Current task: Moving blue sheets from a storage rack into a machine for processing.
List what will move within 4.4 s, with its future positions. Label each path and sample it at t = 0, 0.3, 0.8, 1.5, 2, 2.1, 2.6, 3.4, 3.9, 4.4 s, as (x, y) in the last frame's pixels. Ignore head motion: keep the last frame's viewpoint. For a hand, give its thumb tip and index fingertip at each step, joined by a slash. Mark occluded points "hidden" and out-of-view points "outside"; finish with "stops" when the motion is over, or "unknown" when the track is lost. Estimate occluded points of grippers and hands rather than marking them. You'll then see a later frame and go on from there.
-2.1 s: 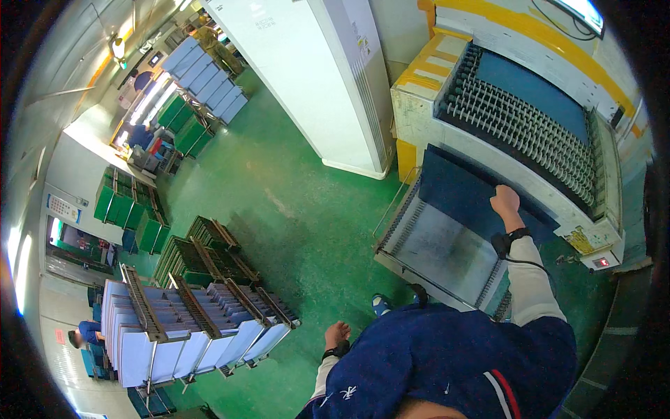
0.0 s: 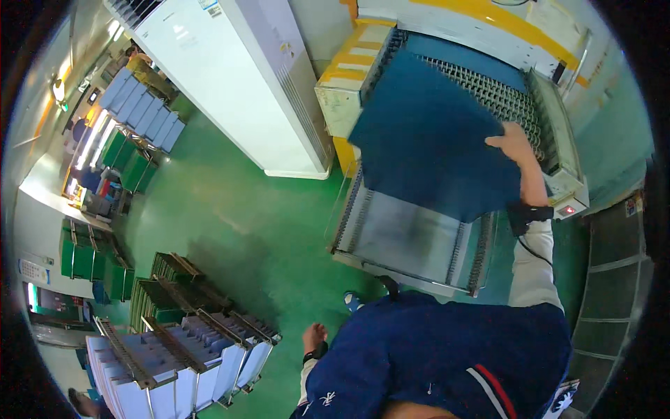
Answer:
blue sheet: (438, 141) (464, 103) (468, 106) (459, 97) (460, 94) (461, 95) (463, 89) (447, 82) stops
right hand: (488, 142)/(493, 133) (519, 141)/(517, 134) (484, 139)/(482, 140) (468, 136)/(461, 144) (466, 134)/(455, 142) (467, 134)/(455, 141) (468, 129)/(456, 132) (440, 147)/(441, 151) (437, 172)/(440, 168) (445, 168)/(445, 163)

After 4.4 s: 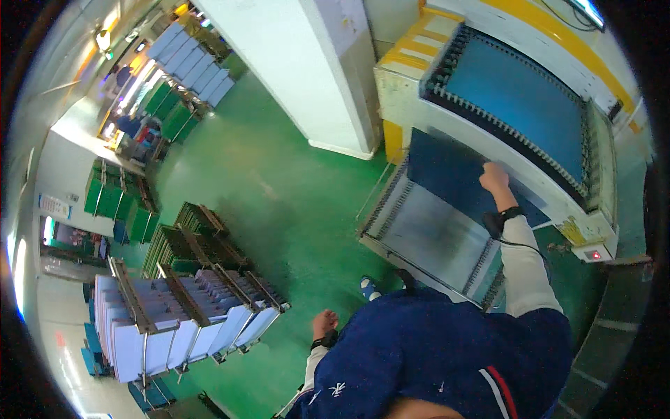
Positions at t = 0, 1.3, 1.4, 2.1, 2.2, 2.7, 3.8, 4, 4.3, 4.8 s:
blue sheet: (468, 182) (454, 177) stops

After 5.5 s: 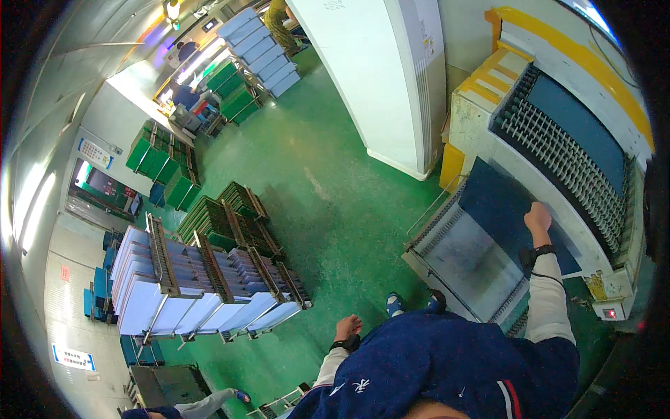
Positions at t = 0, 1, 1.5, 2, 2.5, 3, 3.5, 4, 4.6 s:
blue sheet: (509, 214) (508, 214) (509, 214) (510, 214) (509, 214) (510, 214) (510, 215) (510, 218) (540, 201)
right hand: (533, 214)/(535, 209) (533, 214)/(534, 210) (533, 214)/(534, 212) (534, 214)/(535, 210) (534, 213)/(535, 210) (534, 213)/(535, 209) (534, 214)/(535, 208) (529, 218)/(531, 213) (565, 203)/(574, 194)

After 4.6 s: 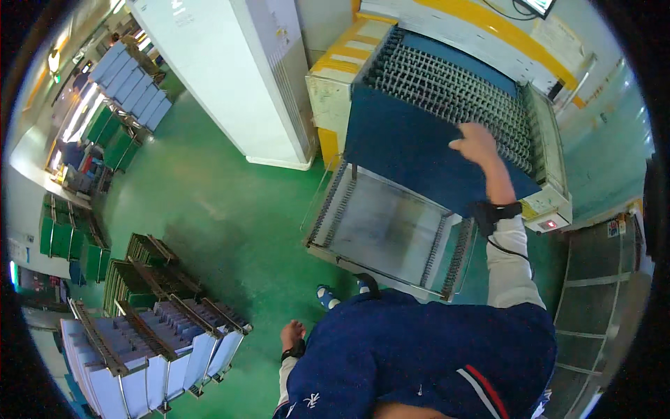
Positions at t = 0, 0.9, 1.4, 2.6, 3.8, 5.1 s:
blue sheet: (424, 152) (454, 107) (452, 98) (454, 90) (461, 91) (408, 73)
left hand: (294, 320)/(296, 321) (292, 310)/(295, 313) (293, 310)/(295, 311) (294, 313)/(296, 316) (306, 328)/(301, 324) (344, 263)/(340, 274)
right hand: (453, 145)/(461, 134) (478, 138)/(477, 138) (459, 129)/(454, 133) (447, 120)/(455, 109) (449, 112)/(457, 103) (381, 167)/(386, 170)

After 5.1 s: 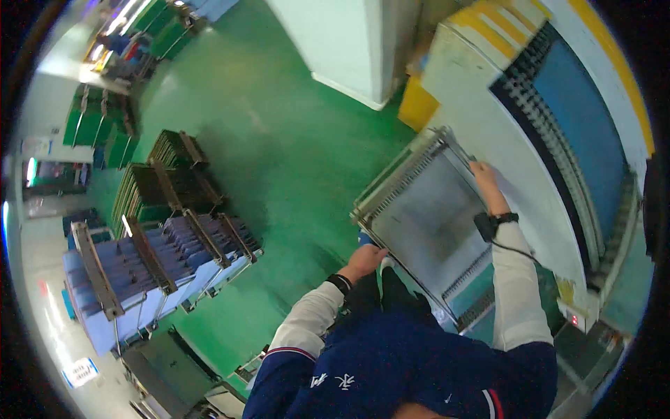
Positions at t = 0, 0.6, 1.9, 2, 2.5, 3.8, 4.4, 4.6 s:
slotted metal rack: (434, 225) (426, 229) (427, 231) (429, 228) (437, 227) (361, 269) (240, 356) (226, 374)
left hand: (386, 251)/(377, 258) (369, 261)/(374, 273) (355, 206)/(344, 196) (367, 208)/(356, 196) (370, 201)/(365, 195) (290, 307)/(298, 309) (243, 401)/(253, 403) (248, 418)/outside
right hand: (470, 161)/(472, 165) (458, 169)/(460, 166) (465, 155)/(468, 155) (464, 155)/(463, 155) (511, 219)/(516, 214) (450, 231)/(448, 233) (239, 296)/(248, 287) (214, 316)/(221, 310)

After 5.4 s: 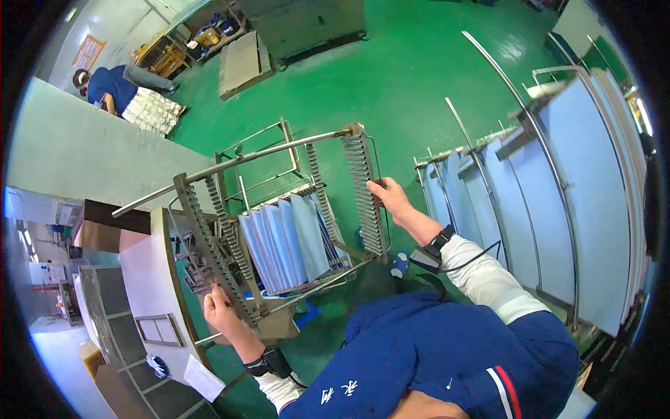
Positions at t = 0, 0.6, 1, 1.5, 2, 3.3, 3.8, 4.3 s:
slotted metal rack: (288, 218) (272, 172) (283, 137) (327, 103) (355, 122) (346, 124) stops
left hand: (213, 285)/(223, 303) (209, 225)/(216, 239) (221, 166)/(226, 176) (272, 108)/(274, 115) (305, 133)/(306, 136) (351, 165)/(351, 170) (346, 162)/(346, 166) (363, 153)/(362, 158)
right hand: (369, 182)/(373, 184) (344, 122)/(348, 132) (349, 103)/(350, 112) (387, 85)/(388, 93) (405, 100)/(407, 107) (378, 161)/(380, 164) (372, 180)/(376, 180) (379, 183)/(379, 183)

